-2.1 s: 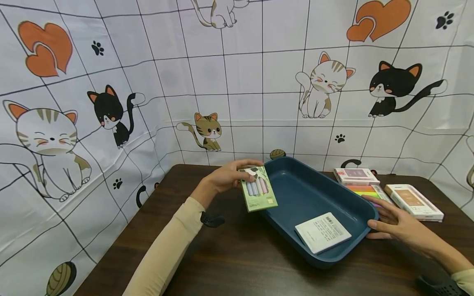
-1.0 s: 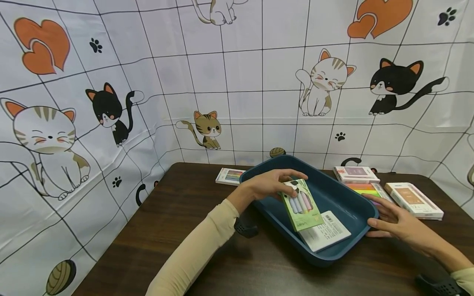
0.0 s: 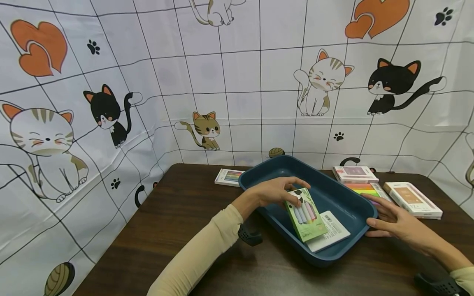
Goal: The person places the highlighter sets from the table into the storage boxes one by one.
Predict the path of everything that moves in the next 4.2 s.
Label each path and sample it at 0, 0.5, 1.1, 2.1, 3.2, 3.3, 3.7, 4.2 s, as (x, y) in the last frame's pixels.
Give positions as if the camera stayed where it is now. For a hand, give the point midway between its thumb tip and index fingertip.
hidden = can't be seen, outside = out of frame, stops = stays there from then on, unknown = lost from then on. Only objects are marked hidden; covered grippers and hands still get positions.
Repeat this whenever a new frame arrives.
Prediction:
green highlighter box: (306, 215) (309, 217) (309, 225) stops
left hand: (302, 196) (305, 197) (298, 185) (273, 172) (233, 162) (230, 162) (224, 163) (222, 163)

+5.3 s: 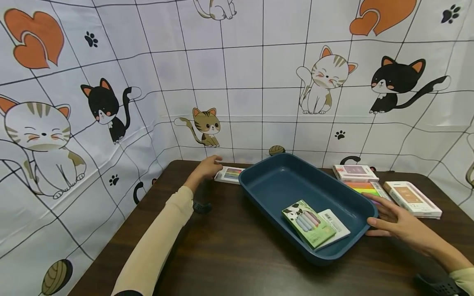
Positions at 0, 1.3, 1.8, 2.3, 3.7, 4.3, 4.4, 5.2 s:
small white box of multicolored highlighters: (232, 175) (232, 175) (233, 175) (232, 176) (230, 180) (225, 177) (224, 175) (221, 168)

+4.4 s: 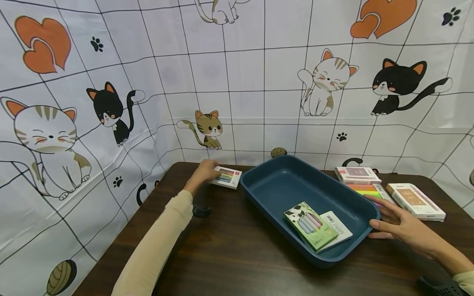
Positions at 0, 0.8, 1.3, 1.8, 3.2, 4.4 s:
small white box of multicolored highlighters: (226, 177) (223, 169) (234, 163) (247, 162) (270, 168) (296, 174)
left hand: (217, 168) (214, 161) (224, 155) (236, 152) (259, 158) (285, 162)

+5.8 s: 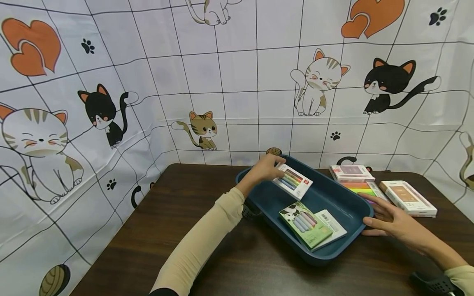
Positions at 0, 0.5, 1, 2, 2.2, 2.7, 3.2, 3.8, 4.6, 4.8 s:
small white box of multicolored highlighters: (292, 181) (289, 191) stops
left hand: (281, 167) (281, 162) (282, 164) (242, 161) (239, 160) (234, 168) (239, 174) stops

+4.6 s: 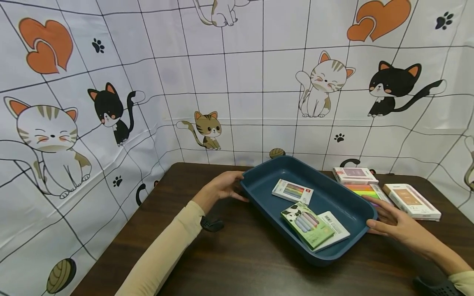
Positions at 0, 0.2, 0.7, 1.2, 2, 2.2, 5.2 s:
right hand: (362, 208) (362, 208) (374, 194) (375, 192) (367, 192) (370, 190) unknown

